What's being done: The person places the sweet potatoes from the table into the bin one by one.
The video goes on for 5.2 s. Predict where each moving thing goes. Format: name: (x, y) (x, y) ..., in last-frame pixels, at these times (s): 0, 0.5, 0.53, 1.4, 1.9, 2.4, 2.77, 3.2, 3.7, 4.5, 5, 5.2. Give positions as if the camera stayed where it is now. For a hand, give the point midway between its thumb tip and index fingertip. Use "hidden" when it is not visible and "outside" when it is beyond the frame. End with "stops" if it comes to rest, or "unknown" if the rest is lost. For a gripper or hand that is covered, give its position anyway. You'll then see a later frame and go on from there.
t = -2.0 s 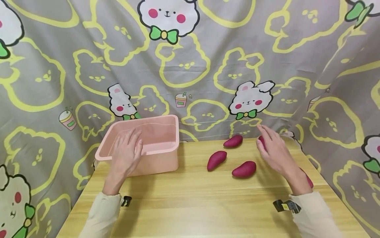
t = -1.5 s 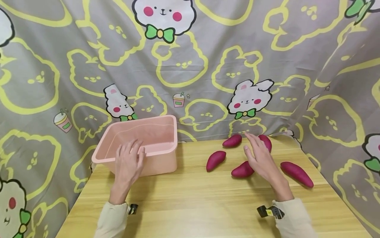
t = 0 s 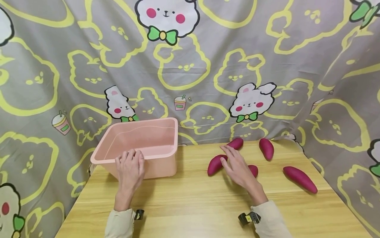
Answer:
purple sweet potato: (216, 164) (216, 164) (216, 164) (216, 164) (214, 165) (214, 164) (214, 163) (215, 162) (214, 159) (213, 154) (211, 150) (209, 148)
right hand: (222, 153) (217, 159) (217, 160) (216, 165) (215, 164) (216, 163) (215, 163) (216, 163) (216, 160) (215, 155) (212, 150) (211, 149)

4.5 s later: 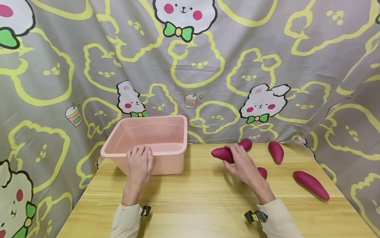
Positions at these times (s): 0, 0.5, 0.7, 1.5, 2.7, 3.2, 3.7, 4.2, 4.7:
purple sweet potato: (223, 154) (221, 150) (220, 148) (214, 141) (194, 130) (186, 128) (179, 129) (175, 134) (170, 139)
right hand: (225, 155) (223, 150) (221, 149) (214, 142) (194, 131) (186, 128) (178, 130) (174, 135) (170, 139)

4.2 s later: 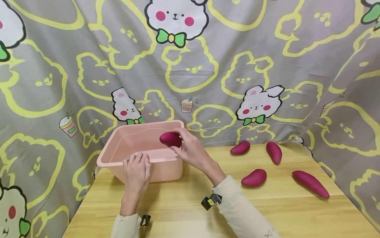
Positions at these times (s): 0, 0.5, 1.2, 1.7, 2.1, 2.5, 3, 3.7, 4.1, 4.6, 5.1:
purple sweet potato: (171, 139) (167, 144) (165, 147) hidden hidden hidden hidden hidden hidden hidden hidden
right hand: (171, 140) (166, 144) (165, 147) (167, 147) (167, 149) (172, 150) (182, 155) (200, 166) (210, 171) (223, 171) (239, 165)

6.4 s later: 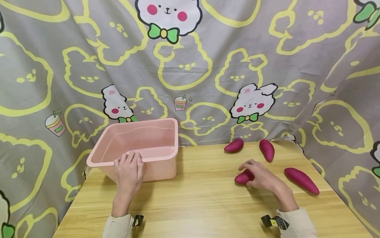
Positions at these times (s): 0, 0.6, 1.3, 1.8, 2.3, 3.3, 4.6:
purple sweet potato: (246, 177) (245, 178) (245, 178) (243, 174) (243, 169) (241, 163) (229, 158)
right hand: (245, 179) (247, 179) (248, 179) (244, 175) (243, 170) (241, 164) (229, 159)

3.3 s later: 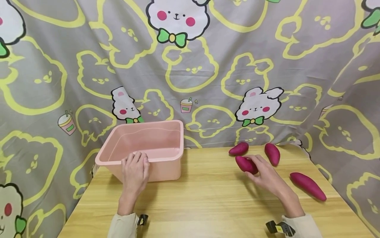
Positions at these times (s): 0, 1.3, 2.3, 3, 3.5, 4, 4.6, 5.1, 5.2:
purple sweet potato: (246, 165) (234, 158) (226, 152) (219, 147) (211, 144) (202, 142) (192, 140) (183, 140) (181, 141)
right hand: (246, 167) (233, 161) (225, 155) (218, 149) (211, 146) (202, 144) (192, 142) (183, 142) (181, 142)

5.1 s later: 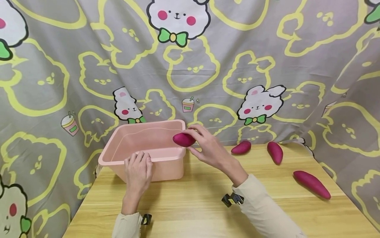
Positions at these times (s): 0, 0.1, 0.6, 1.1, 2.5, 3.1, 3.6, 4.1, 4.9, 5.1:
purple sweet potato: (185, 139) (183, 140) (172, 144) (166, 147) (164, 150) hidden hidden hidden hidden hidden
right hand: (185, 141) (183, 141) (173, 144) (169, 147) (167, 150) (168, 150) (171, 151) (179, 152) (202, 158) (209, 159)

